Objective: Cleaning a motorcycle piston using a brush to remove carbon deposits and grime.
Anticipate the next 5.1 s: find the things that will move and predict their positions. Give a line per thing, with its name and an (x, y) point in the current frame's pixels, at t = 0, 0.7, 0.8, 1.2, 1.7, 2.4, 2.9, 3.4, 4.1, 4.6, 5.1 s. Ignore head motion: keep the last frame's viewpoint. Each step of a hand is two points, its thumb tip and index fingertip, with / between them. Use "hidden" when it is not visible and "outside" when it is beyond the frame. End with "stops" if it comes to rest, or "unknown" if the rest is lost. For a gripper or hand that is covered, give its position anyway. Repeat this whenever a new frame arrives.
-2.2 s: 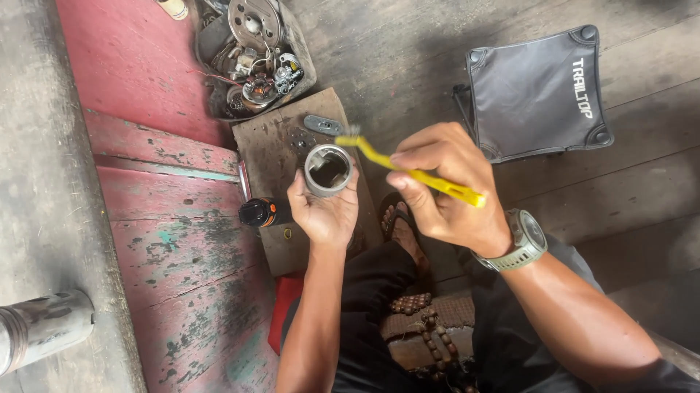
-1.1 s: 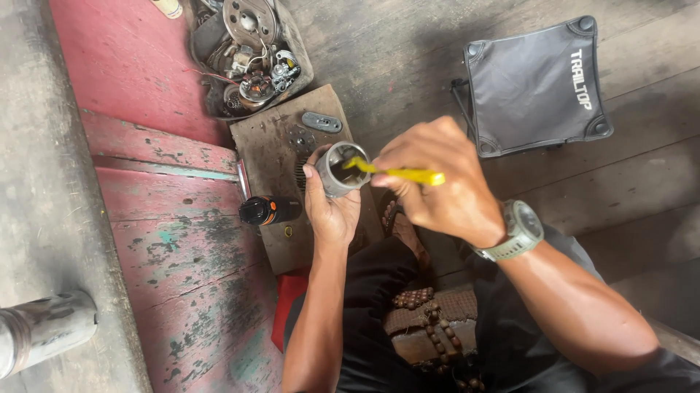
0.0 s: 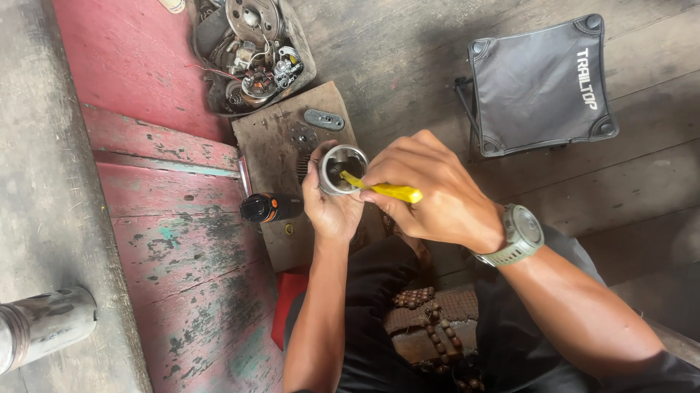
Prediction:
silver metal piston: (342, 170) (355, 171) (353, 171) (355, 172) (357, 172) (356, 175) stops
yellow cleaning brush: (377, 188) (390, 176) (387, 181) (392, 176) (393, 172) (388, 178) stops
left hand: (312, 166)/(331, 143) (322, 163)/(349, 148) (320, 162)/(347, 147) (321, 162)/(348, 148) (320, 161)/(348, 147) (321, 164)/(351, 150) stops
right hand: (370, 200)/(373, 189) (382, 182)/(382, 184) (375, 186)/(380, 187) (380, 181)/(382, 181) (385, 178)/(382, 182) (380, 189)/(379, 187) stops

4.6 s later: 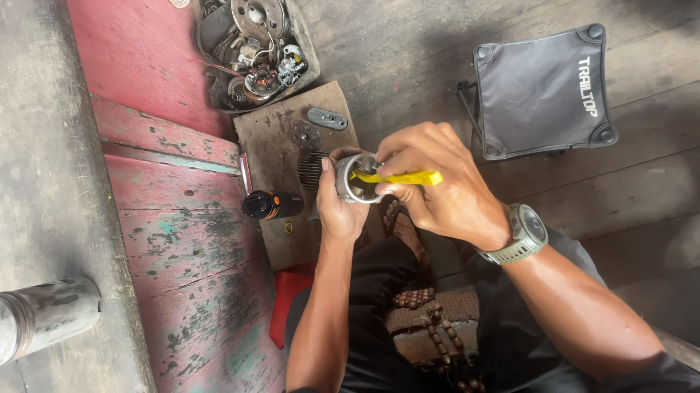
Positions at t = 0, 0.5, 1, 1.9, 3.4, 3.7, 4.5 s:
silver metal piston: (359, 178) (358, 179) (361, 179) (362, 176) (344, 181) stops
yellow cleaning brush: (396, 179) (396, 180) (396, 177) (402, 174) (438, 181) (429, 194) (381, 206)
left hand: (325, 161)/(355, 153) (324, 162)/(355, 152) (328, 162)/(358, 153) (325, 161)/(357, 151) (311, 167)/(335, 143) (301, 169)/(332, 131) (300, 166)/(337, 149)
right hand: (387, 188)/(389, 184) (387, 188)/(388, 186) (387, 190)/(387, 187) (387, 179)/(391, 181) (413, 173)/(435, 170) (402, 186)/(430, 190) (363, 214)/(365, 199)

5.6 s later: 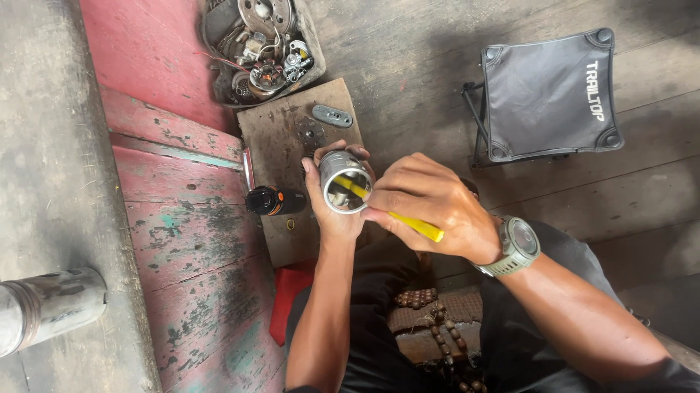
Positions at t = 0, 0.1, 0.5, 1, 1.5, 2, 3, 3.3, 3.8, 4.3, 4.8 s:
silver metal piston: (345, 182) (346, 180) (347, 183) (350, 180) (350, 179) (345, 181) (342, 177) (347, 178) (347, 174) (320, 164) (337, 163)
yellow cleaning brush: (387, 207) (391, 205) (390, 207) (394, 205) (389, 209) (385, 213) (390, 201) (395, 200) (397, 197) (449, 158) (403, 179)
left hand: (305, 163)/(339, 146) (304, 161)/(338, 144) (308, 163)/(339, 148) (310, 163)/(342, 146) (309, 162)/(344, 145) (301, 162)/(338, 146) (295, 167)/(331, 142) (304, 167)/(340, 142) (310, 163)/(335, 140) (280, 162)/(297, 131) (312, 167)/(312, 133)
right hand: (369, 216)/(371, 206) (371, 208)/(373, 198) (372, 211)/(372, 197) (375, 210)/(373, 196) (368, 214)/(370, 200) (369, 221)/(365, 206) (369, 209)/(363, 191) (374, 206)/(370, 196) (374, 205)/(373, 194) (433, 150)/(443, 142) (386, 193)/(400, 175)

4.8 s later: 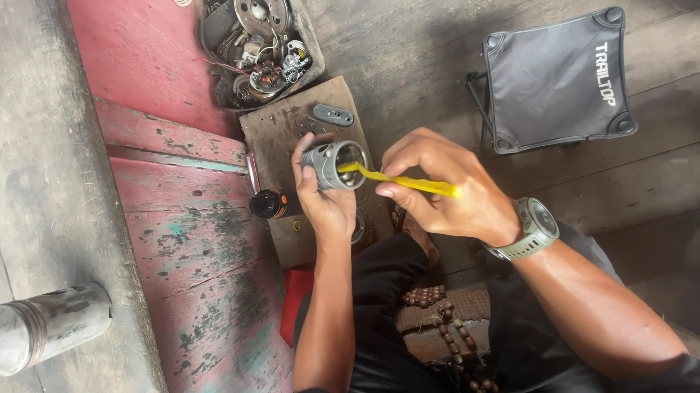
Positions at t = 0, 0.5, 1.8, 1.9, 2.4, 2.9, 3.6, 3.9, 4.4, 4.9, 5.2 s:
silver metal piston: (335, 166) (336, 161) (348, 165) (348, 165) (346, 165) (347, 165) (351, 120) (352, 127) (358, 154) (338, 149) (328, 158)
yellow cleaning brush: (397, 180) (426, 157) (398, 173) (411, 159) (435, 159) (405, 172) (386, 94) (382, 102) (393, 146) (372, 149) (359, 153)
left hand: (309, 171)/(309, 137) (312, 168)/(311, 145) (336, 173)/(326, 149) (333, 171)/(323, 148) (329, 173)/(320, 149) (331, 172)/(322, 148) (313, 122)/(328, 103) (331, 131)/(332, 119) (323, 141)/(335, 132) (301, 138)/(317, 136) (294, 147)/(308, 144)
right hand: (381, 194)/(393, 176) (402, 163)/(414, 151) (376, 183)/(384, 169) (391, 162)/(395, 156) (417, 150)/(425, 151) (384, 177)/(390, 169) (369, 106)/(368, 97) (363, 116)/(369, 106) (366, 154)/(376, 146) (344, 157)/(352, 146) (335, 166)/(337, 153)

